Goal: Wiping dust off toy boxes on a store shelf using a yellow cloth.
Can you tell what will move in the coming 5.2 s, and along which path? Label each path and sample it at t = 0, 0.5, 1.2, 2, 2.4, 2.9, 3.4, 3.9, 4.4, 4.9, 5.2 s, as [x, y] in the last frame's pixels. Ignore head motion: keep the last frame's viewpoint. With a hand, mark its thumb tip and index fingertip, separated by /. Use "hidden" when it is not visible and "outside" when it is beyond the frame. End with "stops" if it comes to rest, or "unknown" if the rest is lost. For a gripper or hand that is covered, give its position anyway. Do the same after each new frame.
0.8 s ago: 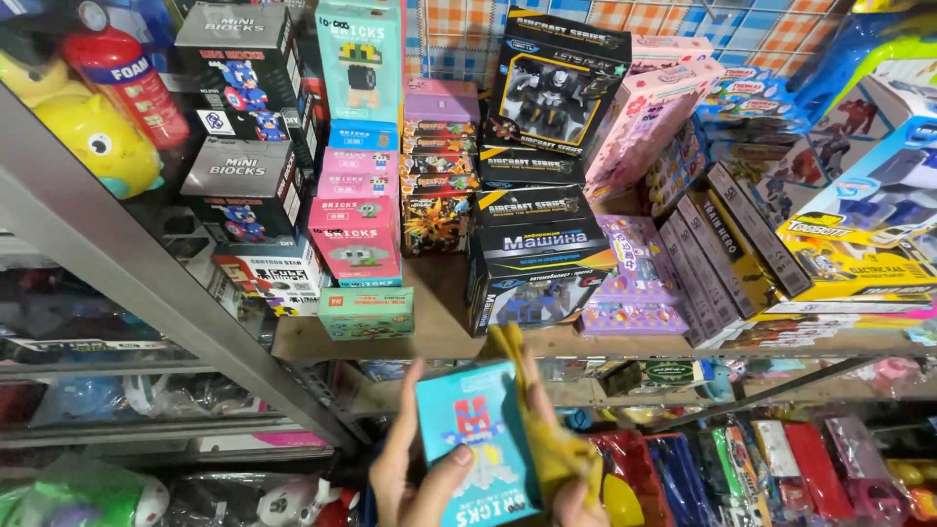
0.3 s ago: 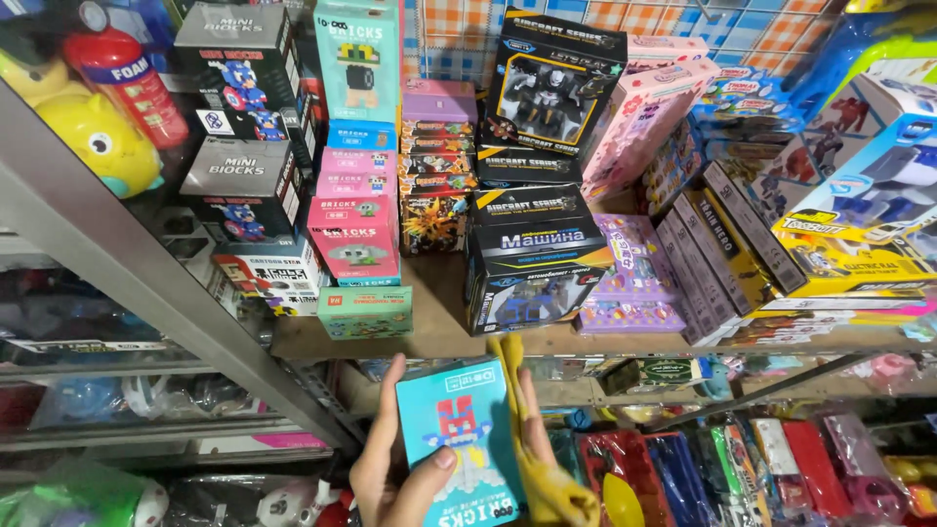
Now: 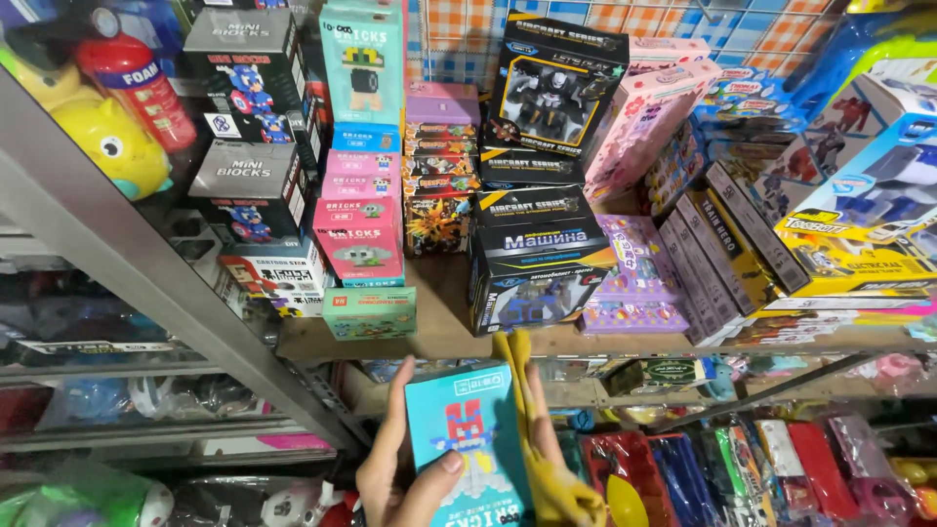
teal Bricks toy box: [468, 446] [502, 458] [482, 452] [473, 449] [477, 434] [472, 438] [458, 428] [467, 430] [469, 432] [436, 423] [440, 427]
yellow cloth: [548, 457] [561, 383] [550, 416] [534, 410] [560, 411] [557, 416] [544, 420] [546, 400] [551, 416] [533, 444] [534, 438]
left hand: [462, 459]/[422, 362] [479, 467]/[446, 368] [468, 461]/[423, 365] [461, 453]/[425, 368] [449, 436]/[410, 426] [455, 444]/[418, 395] [445, 438]/[411, 396] [445, 435]/[408, 396] [447, 442]/[407, 403] [427, 437]/[386, 396] [431, 439]/[395, 399]
right hand: [587, 466]/[558, 349] [583, 448]/[557, 346] [585, 477]/[551, 371] [559, 444]/[516, 355] [598, 433]/[562, 345] [583, 432]/[538, 346] [568, 437]/[531, 349] [577, 421]/[531, 331] [583, 426]/[534, 346] [565, 452]/[519, 369] [573, 423]/[531, 339]

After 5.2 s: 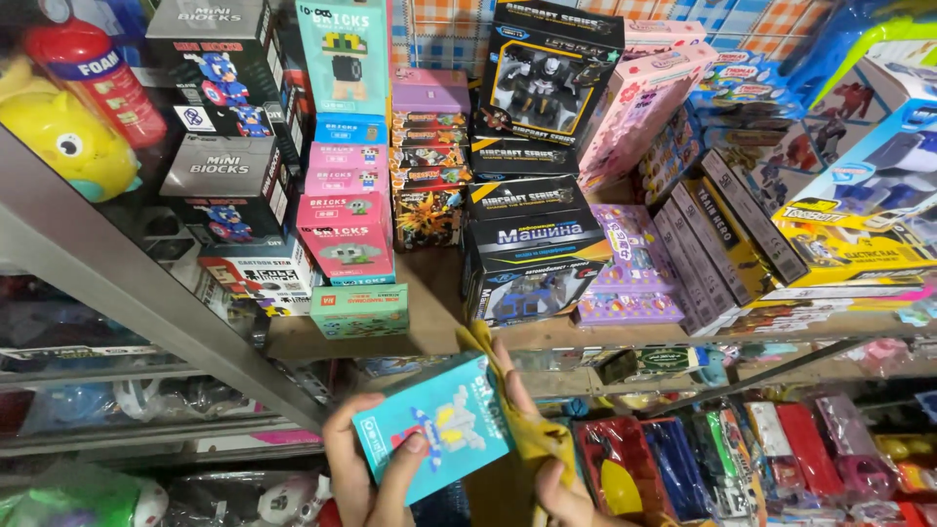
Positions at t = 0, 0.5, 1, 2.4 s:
teal Bricks toy box: [435, 427] [476, 418] [472, 417] [436, 419]
yellow cloth: [530, 439] [557, 407] [510, 413] [509, 397]
left hand: [426, 440]/[388, 400] [449, 450]/[423, 408] [418, 432]/[431, 358] [417, 430]/[428, 367]
right hand: [569, 424]/[526, 337] [587, 418]/[551, 328] [477, 491]/[436, 471] [465, 498]/[422, 463]

